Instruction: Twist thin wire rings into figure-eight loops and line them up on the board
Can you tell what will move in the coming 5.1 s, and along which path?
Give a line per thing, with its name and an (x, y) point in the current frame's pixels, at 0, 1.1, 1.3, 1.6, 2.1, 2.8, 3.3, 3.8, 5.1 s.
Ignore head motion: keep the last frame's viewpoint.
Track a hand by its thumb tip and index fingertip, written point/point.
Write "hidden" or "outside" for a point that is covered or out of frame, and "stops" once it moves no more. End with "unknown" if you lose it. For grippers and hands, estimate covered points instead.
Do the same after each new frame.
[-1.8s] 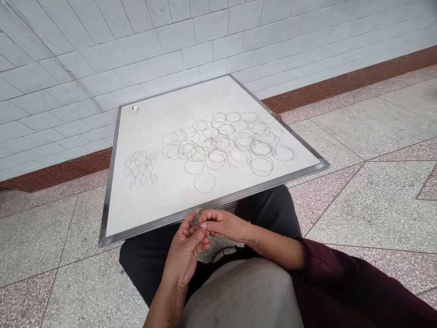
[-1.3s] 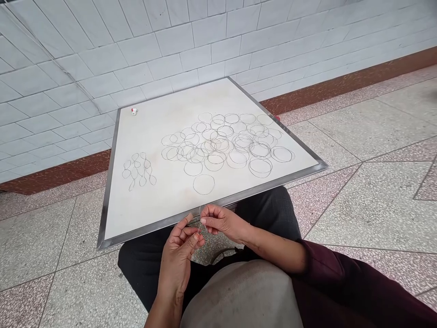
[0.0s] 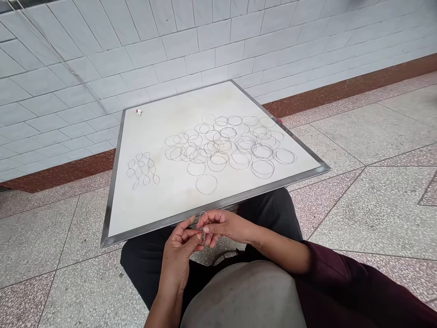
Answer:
left hand: (203, 232)/(196, 217) (199, 228)/(194, 216) (199, 228)/(194, 218) (200, 228)/(193, 218) (199, 226)/(192, 217) (203, 230)/(190, 215) (204, 231)/(193, 214) (204, 233)/(193, 215) (194, 228)/(187, 216)
right hand: (203, 230)/(199, 229) (201, 225)/(203, 226) (201, 228)/(201, 227) (198, 226)/(201, 230) (199, 223)/(201, 229) (199, 226)/(202, 231) (200, 224)/(202, 228) (200, 227)/(203, 232) (196, 214)/(199, 218)

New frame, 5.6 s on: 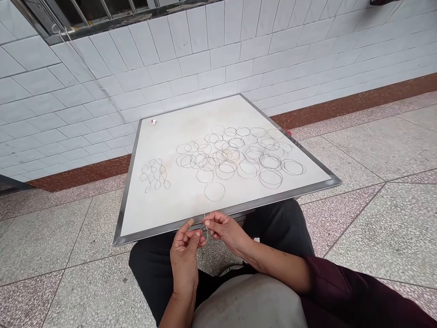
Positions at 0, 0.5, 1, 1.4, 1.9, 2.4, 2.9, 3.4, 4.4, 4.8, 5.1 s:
thin wire figure-eight loop: (206, 228) (206, 228) (206, 229) (205, 228) (207, 227) (206, 227) (209, 225) (209, 222) (178, 218) (166, 195) (166, 183)
left hand: (200, 230)/(192, 220) (200, 228)/(192, 218) (202, 224)/(193, 215) (197, 228)/(189, 216) (200, 231)/(190, 217) (200, 228)/(189, 214) (207, 231)/(196, 214) (206, 230)/(196, 215) (174, 221)/(168, 216) (163, 202)/(158, 199) (165, 190)/(160, 188)
right hand: (204, 221)/(205, 224) (204, 221)/(204, 222) (205, 220)/(206, 220) (205, 217)/(207, 218) (208, 215)/(210, 216) (208, 216)/(209, 217) (210, 213)/(212, 214) (209, 212)/(210, 213) (174, 206)/(178, 211) (174, 202)/(175, 200) (176, 205)/(176, 203)

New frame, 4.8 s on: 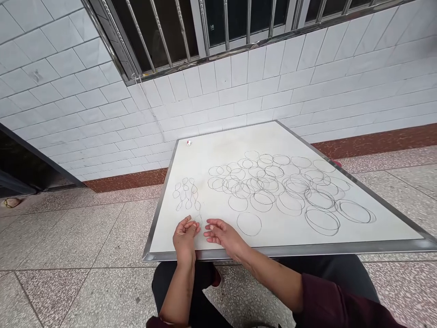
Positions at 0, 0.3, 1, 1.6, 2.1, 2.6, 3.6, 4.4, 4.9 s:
thin wire figure-eight loop: (199, 215) (200, 203) (202, 200) (201, 200) (203, 206) (203, 207) (206, 196) (207, 212) (207, 215)
left hand: (195, 222)/(190, 218) (197, 210)/(192, 207) (200, 210)/(197, 205) (201, 213)/(199, 206) (200, 212)/(198, 205) (200, 212)/(197, 206) (193, 218)/(191, 214) (206, 220)/(202, 213) (206, 221)/(200, 214)
right hand: (207, 225)/(207, 223) (209, 229)/(208, 226) (210, 228)/(209, 226) (210, 229)/(209, 225) (209, 221)/(207, 214) (207, 217)/(204, 212) (211, 196)/(209, 198) (208, 203)/(210, 205) (207, 205)/(207, 206)

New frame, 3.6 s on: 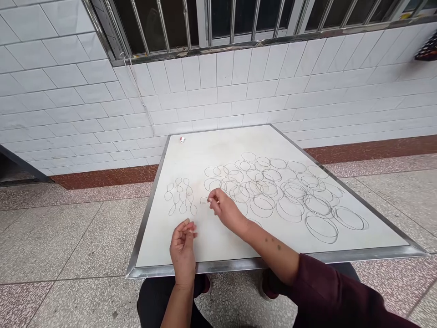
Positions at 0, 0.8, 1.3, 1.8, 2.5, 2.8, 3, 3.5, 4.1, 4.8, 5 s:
thin wire figure-eight loop: (205, 200) (209, 221) (209, 224) (209, 232) (210, 236) (211, 236) (210, 235) (211, 241) stops
left hand: (190, 226)/(187, 220) (209, 230)/(202, 221) (209, 232)/(201, 222) (209, 234)/(201, 224) (210, 235)/(201, 225) (211, 236)/(202, 225) (210, 236)/(201, 226) (214, 242)/(205, 229) (213, 241)/(202, 224) (215, 242)/(197, 221) (215, 242)/(197, 220)
right hand: (211, 200)/(208, 202) (210, 209)/(211, 211) (209, 212)/(209, 213) (210, 229)/(203, 215) (210, 231)/(204, 218) (210, 231)/(205, 220) (210, 230)/(205, 220) (209, 235)/(204, 226) (209, 238)/(206, 226) (213, 236)/(209, 233) (211, 237)/(211, 234)

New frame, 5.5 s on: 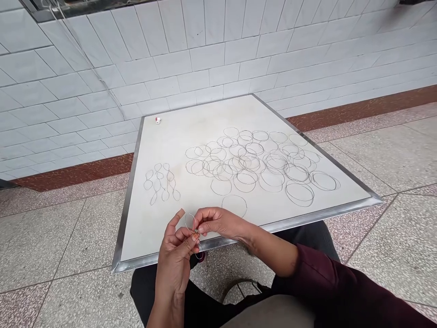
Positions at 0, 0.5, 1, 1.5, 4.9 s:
thin wire figure-eight loop: (194, 229) (197, 231) (197, 229) (194, 220) (188, 186)
thin round wire ring: (234, 206) (234, 206) (234, 206) (234, 206) (260, 212)
left hand: (198, 233)/(183, 212) (201, 232)/(184, 211) (198, 228)/(181, 211) (196, 218)/(182, 204) (220, 256)/(208, 237)
right hand: (197, 232)/(195, 228) (196, 232)/(199, 232) (198, 218)/(196, 225) (191, 215)/(196, 216) (270, 205)/(268, 212)

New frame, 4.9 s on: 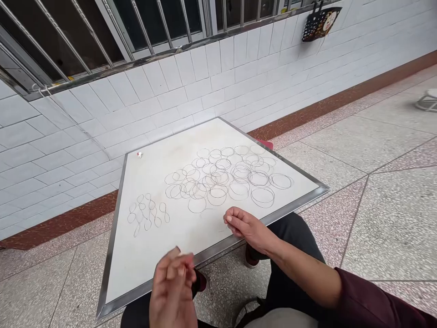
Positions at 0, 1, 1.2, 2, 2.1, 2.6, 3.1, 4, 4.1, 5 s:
thin round wire ring: (217, 224) (208, 246) (206, 246) (206, 248) (206, 249) (204, 247) (205, 243) (205, 245) (208, 243) (211, 245)
left hand: (178, 270)/(173, 256) (203, 264)/(199, 256) (202, 266)/(197, 258) (204, 266)/(199, 259) (205, 267)/(199, 260) (206, 264)/(202, 260) (213, 262)/(208, 264) (214, 259)/(211, 258) (211, 260)/(208, 254) (202, 266)/(202, 260)
right hand: (226, 217)/(228, 222) (228, 241)/(225, 245) (226, 252)/(222, 255) (222, 264)/(221, 263) (221, 262)/(219, 262) (219, 255)/(216, 254) (218, 243)/(214, 243) (216, 241)/(212, 238) stops

